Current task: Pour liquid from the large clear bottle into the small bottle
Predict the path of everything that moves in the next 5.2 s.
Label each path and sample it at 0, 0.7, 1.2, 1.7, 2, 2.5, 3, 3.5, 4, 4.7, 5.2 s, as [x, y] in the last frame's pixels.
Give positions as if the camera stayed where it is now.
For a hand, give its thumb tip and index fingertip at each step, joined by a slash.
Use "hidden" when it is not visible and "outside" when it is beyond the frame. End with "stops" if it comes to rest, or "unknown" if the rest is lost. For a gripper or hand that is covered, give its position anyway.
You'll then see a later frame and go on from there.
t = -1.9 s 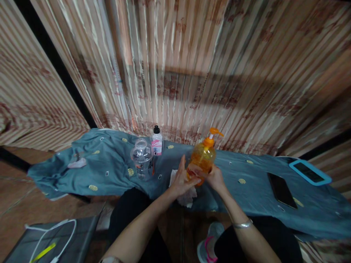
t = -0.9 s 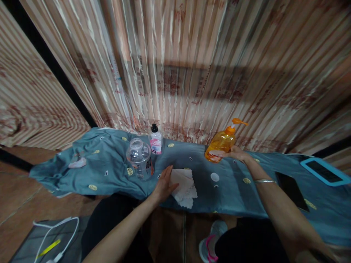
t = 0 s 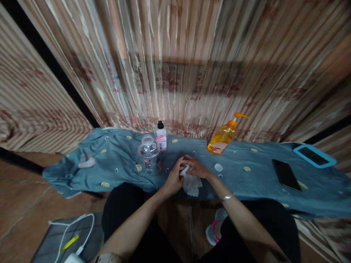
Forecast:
white cloth: [191, 181] [192, 175] [192, 170] [190, 174] stops
small bottle with pink label: [161, 139] [161, 139] [161, 139] [161, 139] [161, 139] [161, 139] [188, 154] [193, 205] [202, 224] [195, 213] [196, 212]
black bottle cap: [160, 125] [160, 125] [160, 125] [160, 125] [160, 125] [160, 125] [204, 137] [203, 193] [214, 202] [209, 196] [210, 197]
left hand: [182, 179]/[184, 158] [180, 180]/[180, 169] [199, 186]/[198, 173] [198, 195]/[197, 179] [181, 243]/[182, 221] [182, 227]/[179, 216] [180, 218]/[168, 200] [198, 219]/[182, 190] [214, 252]/[199, 210] [204, 239]/[190, 200] [201, 237]/[190, 200]
right hand: [183, 168]/[182, 162] [205, 165]/[208, 159] [209, 169]/[213, 163] [212, 169]/[216, 164] [212, 167]/[216, 161] [162, 136]/[165, 130] [193, 156]/[198, 152] [195, 204]/[201, 183] [205, 205]/[195, 196] [207, 203]/[204, 191] [207, 203]/[203, 190]

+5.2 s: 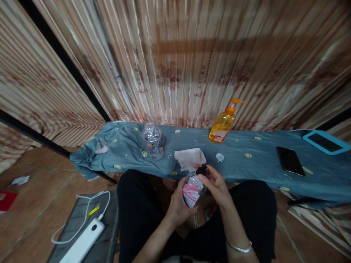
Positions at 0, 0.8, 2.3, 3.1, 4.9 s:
small bottle with pink label: [193, 189] [194, 189] [194, 188] [193, 182] [152, 161]
black bottle cap: [201, 171] [201, 169] [222, 155] [228, 159] [228, 159]
left hand: [196, 206]/[187, 178] [198, 207]/[188, 178] [198, 206]/[188, 177] [198, 197]/[182, 168] [162, 169]/[151, 161]
right hand: [199, 175]/[197, 167] [197, 175]/[198, 165] [219, 153]/[222, 151] [223, 158]/[231, 152] [154, 150]/[157, 143]

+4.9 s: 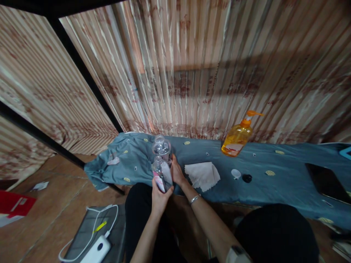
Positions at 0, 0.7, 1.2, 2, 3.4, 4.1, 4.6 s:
small bottle with pink label: [162, 175] [177, 167] [187, 165] [201, 161] stops
large clear bottle: [163, 150] [207, 161] [240, 175] [247, 176] [239, 178] [221, 185] [212, 182]
left hand: [172, 186]/[161, 176] [188, 180]/[176, 168] unknown
right hand: [164, 163]/[167, 155] [195, 179]/[205, 167] [222, 191]/[235, 185] [230, 193]/[243, 189] [225, 200]/[233, 192] [211, 216]/[227, 195] [249, 218]/[217, 203]

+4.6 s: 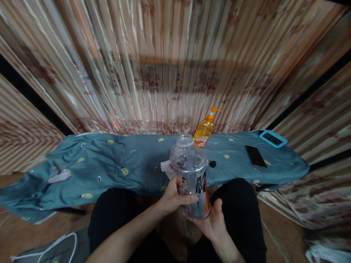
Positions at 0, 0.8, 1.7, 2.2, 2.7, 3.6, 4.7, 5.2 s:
large clear bottle: [190, 177] [220, 175] [210, 176] [211, 176] [216, 175] [214, 177] [218, 177] [221, 175]
left hand: [199, 200]/[198, 183] [182, 160]/[169, 140] [186, 152]/[183, 145] [186, 151]/[183, 144] [187, 152]/[184, 145] [185, 151]/[183, 144] [187, 151]/[185, 144] [188, 158]/[184, 145]
right hand: [220, 199]/[194, 194] [241, 190]/[227, 180] [229, 188]/[220, 182] [232, 190]/[221, 183] [238, 189]/[227, 180] [235, 194]/[226, 183] [237, 194]/[232, 184] [242, 193]/[238, 184]

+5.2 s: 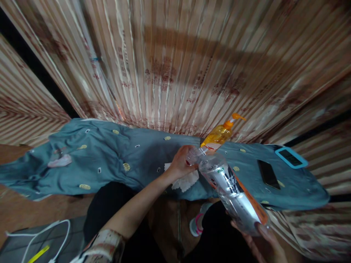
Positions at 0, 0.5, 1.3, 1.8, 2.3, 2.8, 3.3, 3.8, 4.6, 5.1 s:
large clear bottle: [231, 190] [235, 191] [236, 192] [236, 191] [236, 191] [239, 194] [239, 195] [239, 194] [240, 195] [240, 196]
right hand: [256, 219]/[248, 204] [261, 223]/[253, 208] [263, 223]/[249, 207] [262, 221]/[250, 205] [265, 222]/[253, 211] [269, 224]/[262, 203] [268, 227]/[265, 207] [266, 230]/[262, 208] [267, 231]/[261, 208] unknown

